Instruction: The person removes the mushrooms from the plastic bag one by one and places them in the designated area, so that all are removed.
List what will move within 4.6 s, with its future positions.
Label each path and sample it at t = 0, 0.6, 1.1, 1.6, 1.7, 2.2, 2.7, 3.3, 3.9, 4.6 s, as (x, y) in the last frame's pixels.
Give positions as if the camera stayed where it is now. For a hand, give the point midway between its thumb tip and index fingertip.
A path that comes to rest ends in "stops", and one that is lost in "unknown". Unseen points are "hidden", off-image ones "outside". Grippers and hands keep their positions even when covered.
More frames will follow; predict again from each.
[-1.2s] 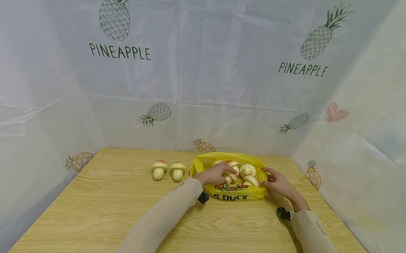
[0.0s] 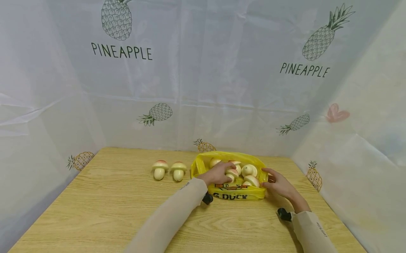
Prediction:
red-capped toy mushroom: (231, 175) (231, 174) (231, 170) (217, 166) (213, 166) (189, 167) (169, 166) (148, 163) (143, 167) (141, 169)
left hand: (236, 177) (236, 175) (235, 170) (221, 166) (216, 165) (191, 168) (170, 165) (148, 162) (143, 166) (142, 168)

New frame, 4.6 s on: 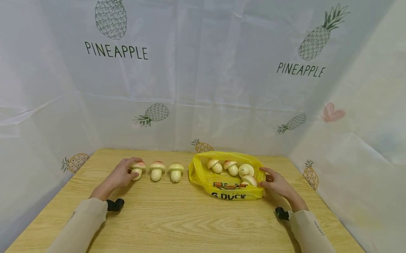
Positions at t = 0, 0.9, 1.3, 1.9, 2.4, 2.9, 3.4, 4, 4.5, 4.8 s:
left hand: (139, 169) (140, 168) (140, 168) (137, 170) (141, 175) (162, 180) (182, 181) (204, 176) (216, 170) (218, 169)

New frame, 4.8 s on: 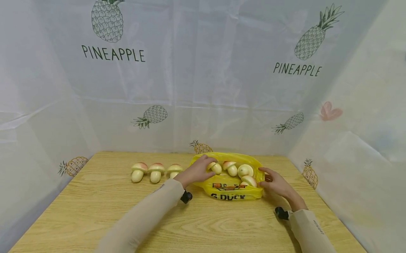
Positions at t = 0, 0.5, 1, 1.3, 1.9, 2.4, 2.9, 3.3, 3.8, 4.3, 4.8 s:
red-capped toy mushroom: (215, 167) (216, 167) (217, 167) (217, 167) (219, 168) (221, 171) (221, 172) stops
left hand: (217, 169) (220, 169) (219, 169) (220, 168) (221, 170) (223, 171) (224, 172) (224, 172) (220, 170) (223, 171) (228, 175)

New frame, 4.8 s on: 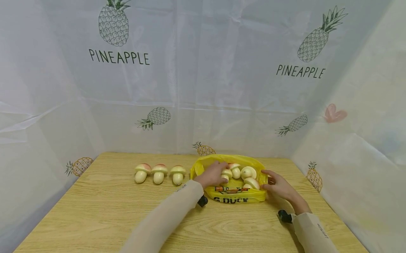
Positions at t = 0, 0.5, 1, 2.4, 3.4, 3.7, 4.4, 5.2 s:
red-capped toy mushroom: (226, 176) (226, 176) (226, 177) (205, 171) (157, 168) (143, 166) (123, 166) (125, 170)
left hand: (231, 177) (231, 178) (231, 179) (209, 172) (159, 168) (144, 166) (124, 167) (126, 170)

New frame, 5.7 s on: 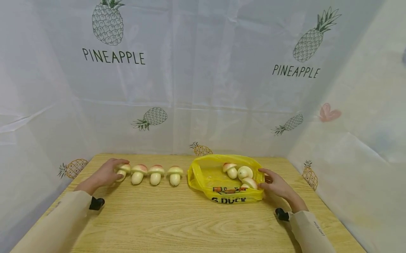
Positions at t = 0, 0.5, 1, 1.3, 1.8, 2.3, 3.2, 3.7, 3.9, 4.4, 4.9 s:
left hand: (124, 171) (124, 170) (121, 169) (121, 169) (118, 170) (146, 171) (224, 181) (245, 180) (251, 180) (254, 180) (248, 180)

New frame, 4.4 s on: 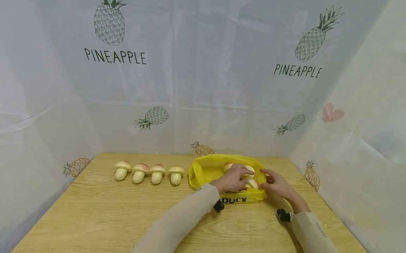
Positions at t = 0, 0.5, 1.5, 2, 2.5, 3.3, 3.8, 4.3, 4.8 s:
red-capped toy mushroom: (252, 183) (252, 183) (252, 183) (253, 184) (252, 184) (237, 180) (233, 180) (234, 180) (232, 173)
red-capped toy mushroom: (248, 171) (244, 172) (243, 172) (238, 167) stops
left hand: (255, 180) (249, 180) (253, 181) (257, 183) (257, 184) (244, 178) (240, 180) (240, 180) (237, 173)

